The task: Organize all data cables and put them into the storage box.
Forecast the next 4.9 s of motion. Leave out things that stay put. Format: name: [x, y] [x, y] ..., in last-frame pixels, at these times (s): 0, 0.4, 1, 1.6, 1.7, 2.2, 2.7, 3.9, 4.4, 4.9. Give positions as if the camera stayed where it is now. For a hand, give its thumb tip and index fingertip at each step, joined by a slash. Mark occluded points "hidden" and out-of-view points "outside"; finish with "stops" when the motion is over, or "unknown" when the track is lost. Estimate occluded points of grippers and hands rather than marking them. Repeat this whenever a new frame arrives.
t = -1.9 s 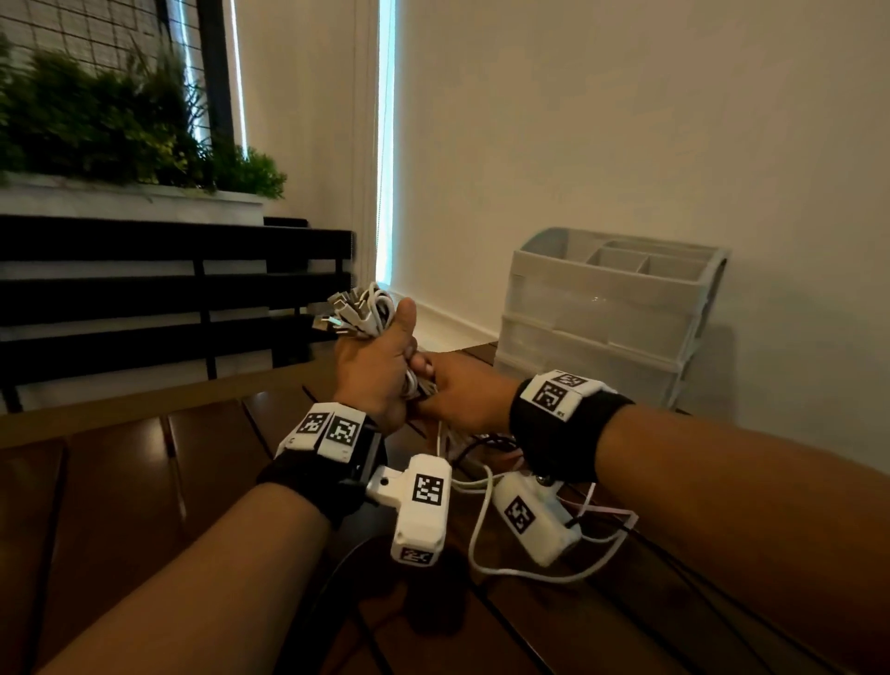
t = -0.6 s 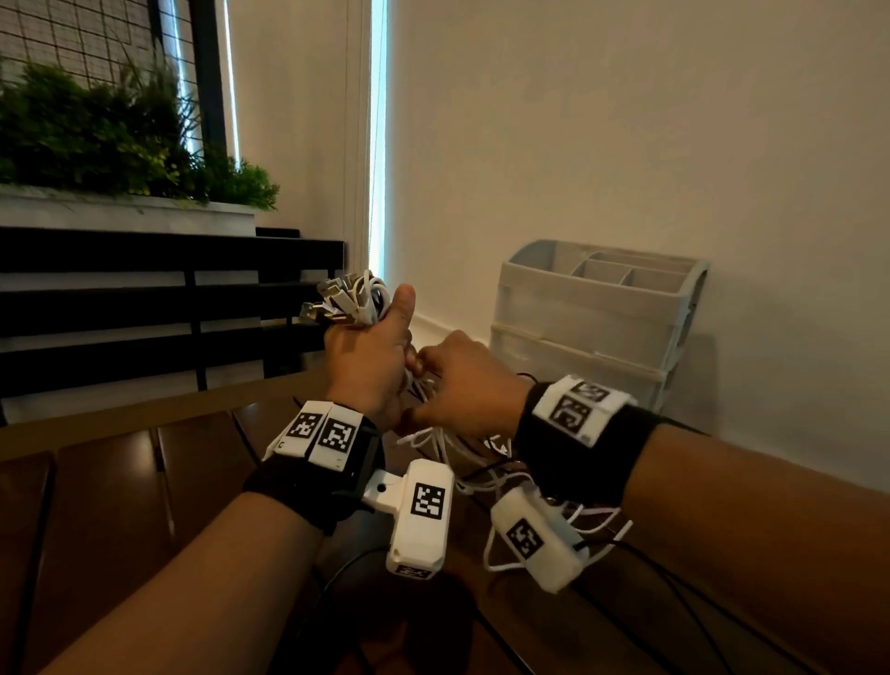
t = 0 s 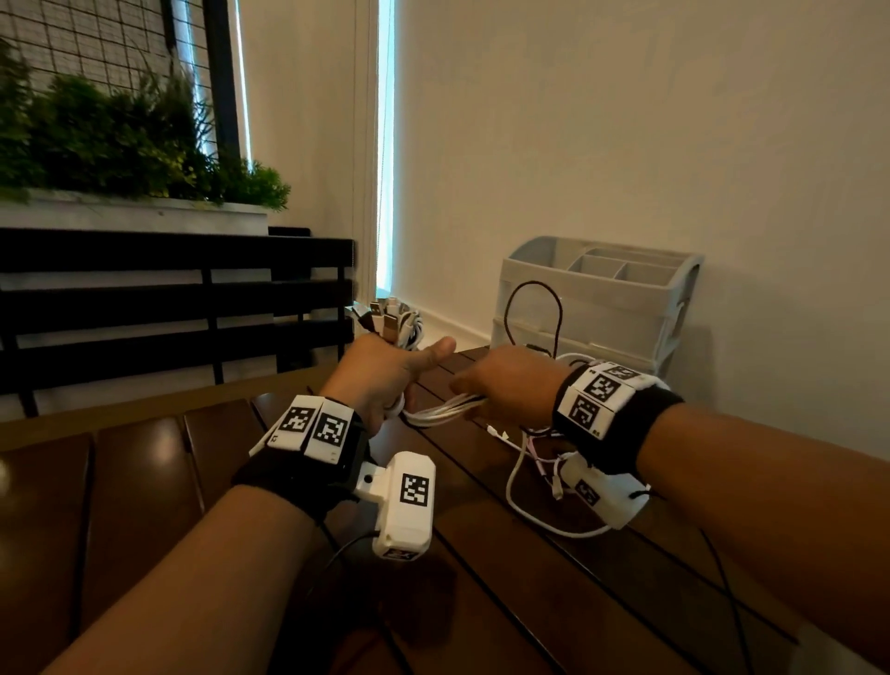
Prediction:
bundle of mostly white data cables: [414, 379] [433, 387] [448, 394] [453, 393] [454, 394] [438, 396] [451, 400] [445, 395] [450, 404] [457, 413]
left hand: [452, 339]/[423, 355] [475, 398]/[459, 394] [480, 430]/[475, 411] [466, 425]/[476, 418] [466, 424]/[478, 408] [460, 405]/[451, 413] [470, 409]/[461, 420] [464, 409]/[459, 414] [468, 422]/[462, 427] [473, 433]/[467, 438]
right hand: [461, 409]/[467, 407] [452, 396]/[464, 399] [462, 388]/[474, 387] [473, 390]/[478, 364] [479, 399]/[481, 370] [521, 357]/[520, 361] [478, 382]/[476, 376] [487, 382]/[488, 387] [477, 367]/[481, 363] [483, 366]/[479, 355]

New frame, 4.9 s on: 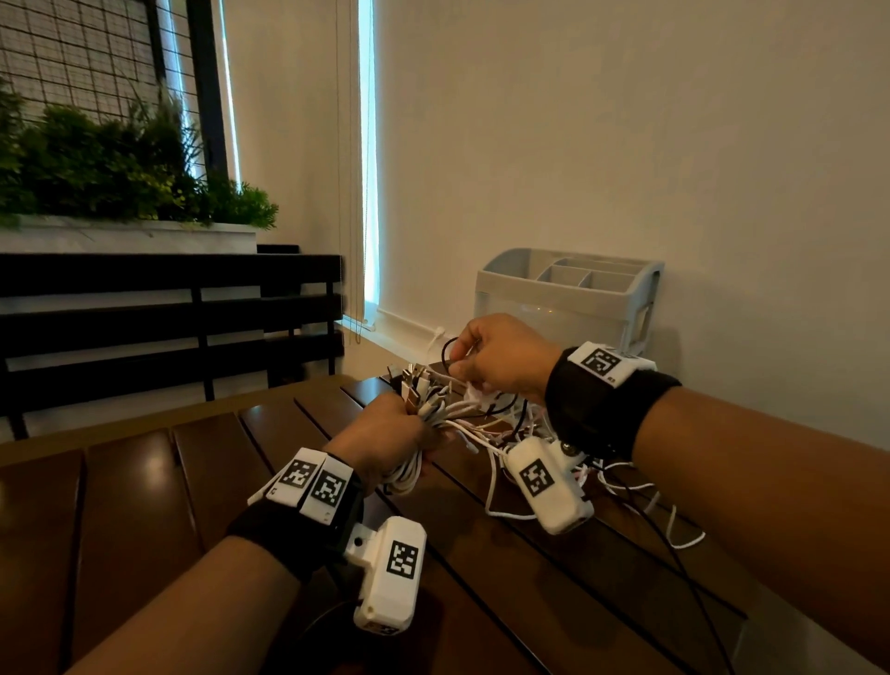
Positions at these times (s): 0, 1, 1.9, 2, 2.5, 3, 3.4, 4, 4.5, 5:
bundle of mostly white data cables: [431, 418] [421, 413] [407, 408] [404, 404] [419, 406] [433, 406] [405, 391] [401, 391] [404, 407] [420, 411]
left hand: [446, 436]/[441, 441] [437, 434]/[432, 435] [419, 425]/[422, 423] [428, 420]/[430, 420] [453, 420]/[445, 415] [464, 439]/[464, 416] [430, 385]/[405, 408] [427, 390]/[415, 409] [441, 398]/[426, 414] [452, 404]/[457, 411]
right hand: [454, 372]/[450, 363] [441, 375]/[427, 343] [425, 441]/[405, 343] [437, 448]/[405, 351] [454, 405]/[464, 396] [459, 396]/[478, 382] [473, 411]/[484, 400] [427, 390]/[439, 387] [427, 362]/[447, 393] [441, 337]/[433, 407]

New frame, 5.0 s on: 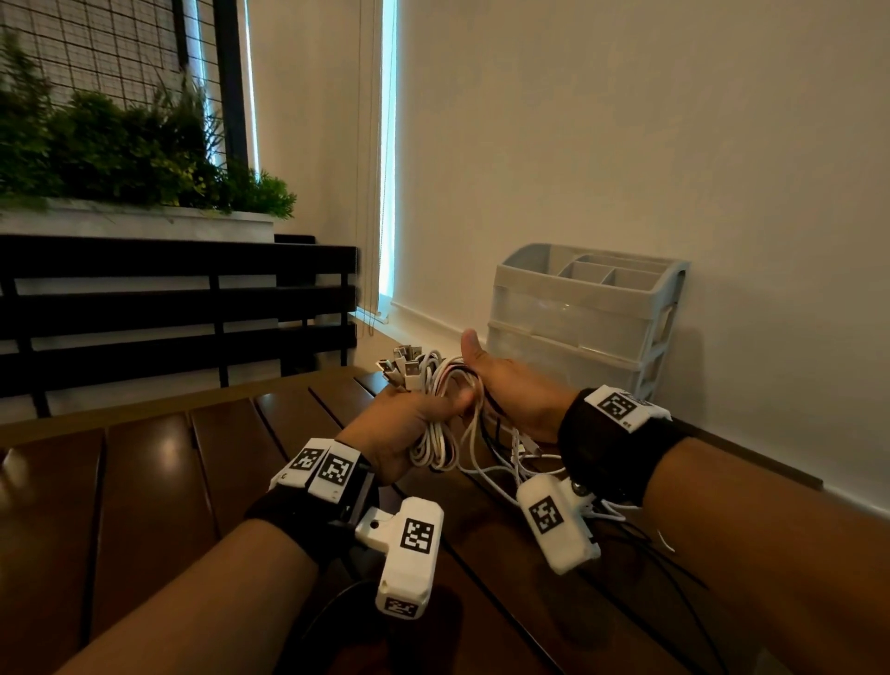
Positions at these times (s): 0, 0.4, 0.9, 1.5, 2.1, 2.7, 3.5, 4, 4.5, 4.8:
bundle of mostly white data cables: [438, 404] [442, 404] [445, 402] [443, 403] [444, 406] [447, 412] [450, 426] [440, 402] [413, 377] [412, 382]
left hand: [471, 397]/[475, 405] [480, 416]/[471, 392] [475, 400]/[470, 381] [467, 408]/[471, 387] [467, 403]/[471, 386] [478, 415]/[484, 392] [482, 419]/[480, 408] [475, 375]/[478, 384] [448, 350]/[434, 370] [445, 354]/[430, 370]
right hand: [463, 329]/[450, 400] [456, 323]/[423, 383] [453, 331]/[439, 352] [456, 337]/[448, 339] [445, 358]/[441, 382] [464, 390]/[460, 387] [436, 370]/[454, 381] [440, 367]/[441, 344] [434, 431]/[451, 417] [440, 447]/[468, 434]

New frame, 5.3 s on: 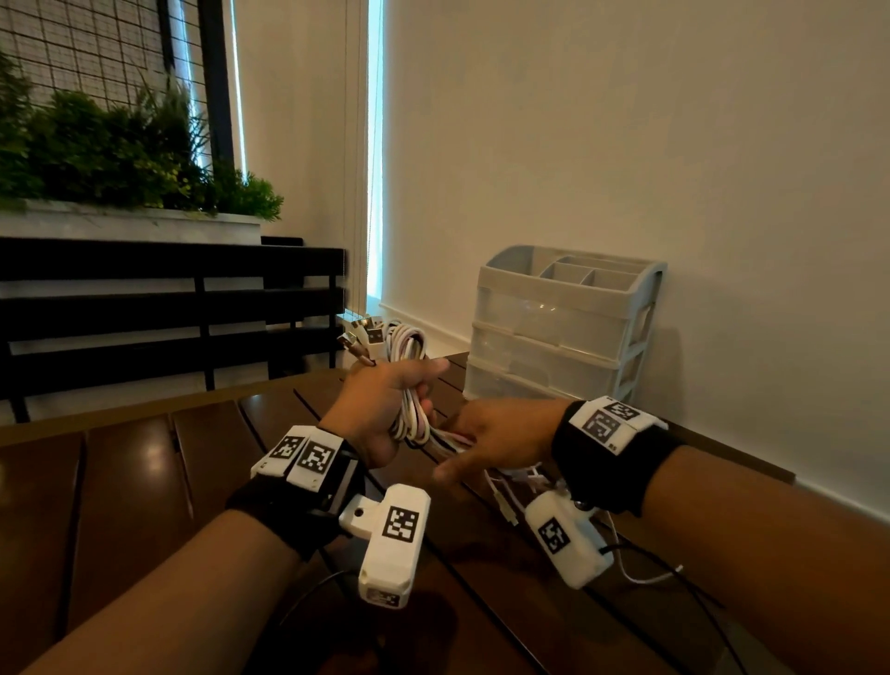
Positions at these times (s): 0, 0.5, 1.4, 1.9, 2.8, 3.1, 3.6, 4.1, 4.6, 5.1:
bundle of mostly white data cables: [406, 381] [399, 383] [422, 408] [443, 427] [452, 439] [453, 440] [454, 441] [443, 431] [408, 409] [400, 408]
left hand: [443, 365]/[426, 374] [433, 356]/[427, 372] [457, 407]/[453, 412] [470, 454]/[479, 430] [480, 463]/[487, 439] [483, 467]/[475, 442] [498, 443]/[497, 431] [481, 435]/[467, 447] [436, 403]/[429, 406] [425, 403]/[420, 408]
right hand: [428, 473]/[448, 471] [422, 455]/[443, 458] [466, 461]/[466, 464] [470, 467]/[454, 441] [474, 454]/[482, 408] [478, 437]/[489, 404] [479, 426]/[484, 401] [495, 423]/[502, 414] [492, 393]/[495, 397] [547, 390]/[551, 386]

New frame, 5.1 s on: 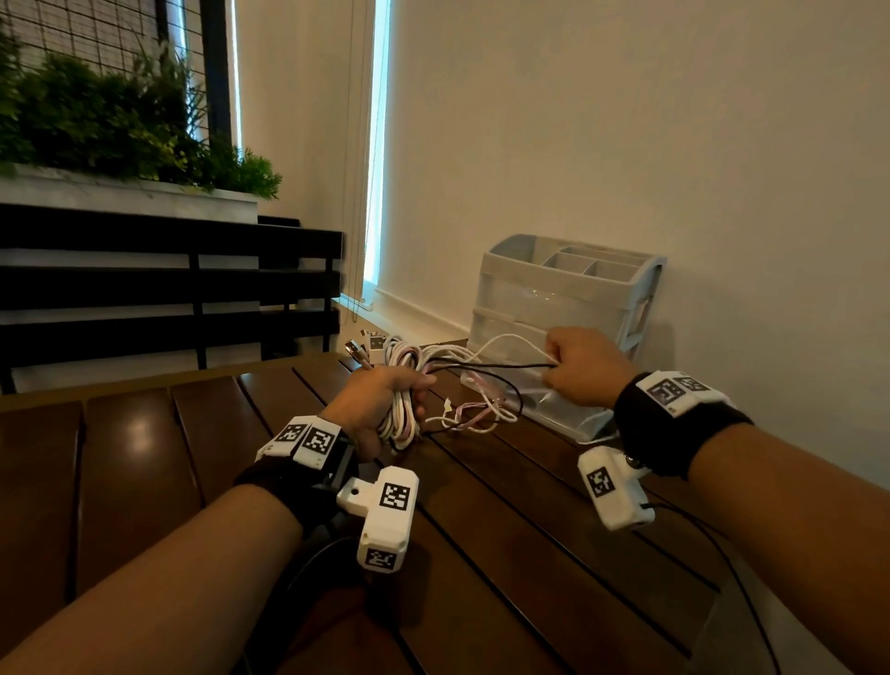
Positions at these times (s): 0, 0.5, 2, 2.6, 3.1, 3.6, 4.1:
bundle of mostly white data cables: [403, 387] [378, 382] [428, 396] [425, 395] [427, 401] [432, 397] [414, 386]
left hand: [429, 383]/[424, 387] [404, 371]/[395, 376] [459, 397]/[450, 401] [457, 399]/[456, 381] [461, 398]/[449, 413] [463, 389]/[466, 406] [449, 372]/[440, 380]
right hand: [547, 375]/[552, 372] [569, 399]/[579, 390] [456, 361]/[469, 367] [429, 458]/[431, 341] [466, 368]/[475, 387] [458, 368]/[454, 372] [491, 395]/[483, 374]

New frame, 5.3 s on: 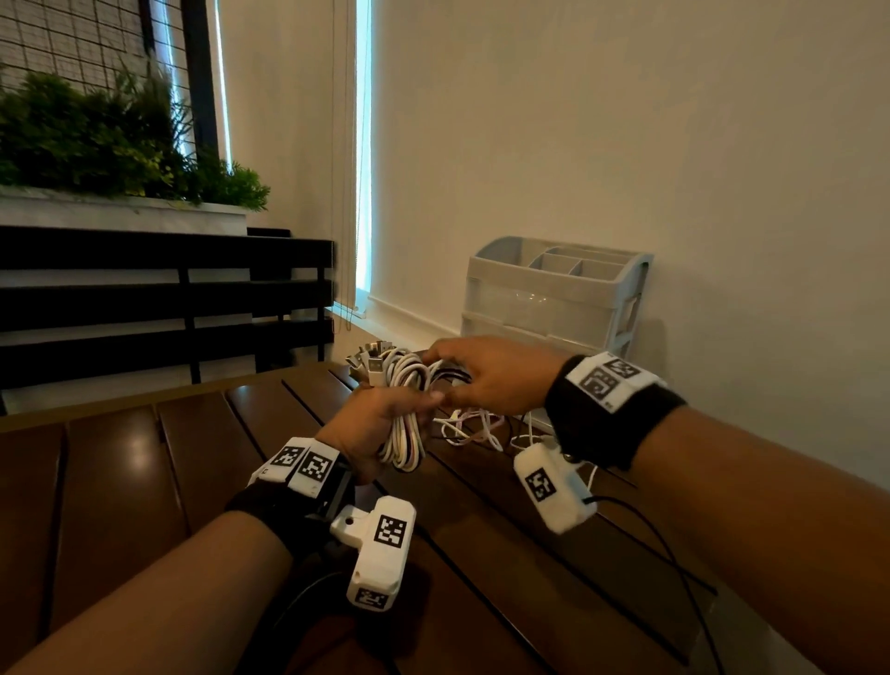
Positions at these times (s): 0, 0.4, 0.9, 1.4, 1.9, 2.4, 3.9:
left hand: [443, 401]/[429, 415] [430, 388]/[419, 399] [440, 390]/[445, 396] [434, 382]/[445, 385] [419, 377]/[432, 397] [428, 382]/[437, 380] [441, 381]/[457, 384]
right hand: [434, 400]/[416, 362] [437, 365]/[441, 387] [422, 408]/[422, 400] [416, 398]/[405, 379] [441, 380]/[435, 389] [436, 378]/[434, 409] [436, 410]/[432, 412]

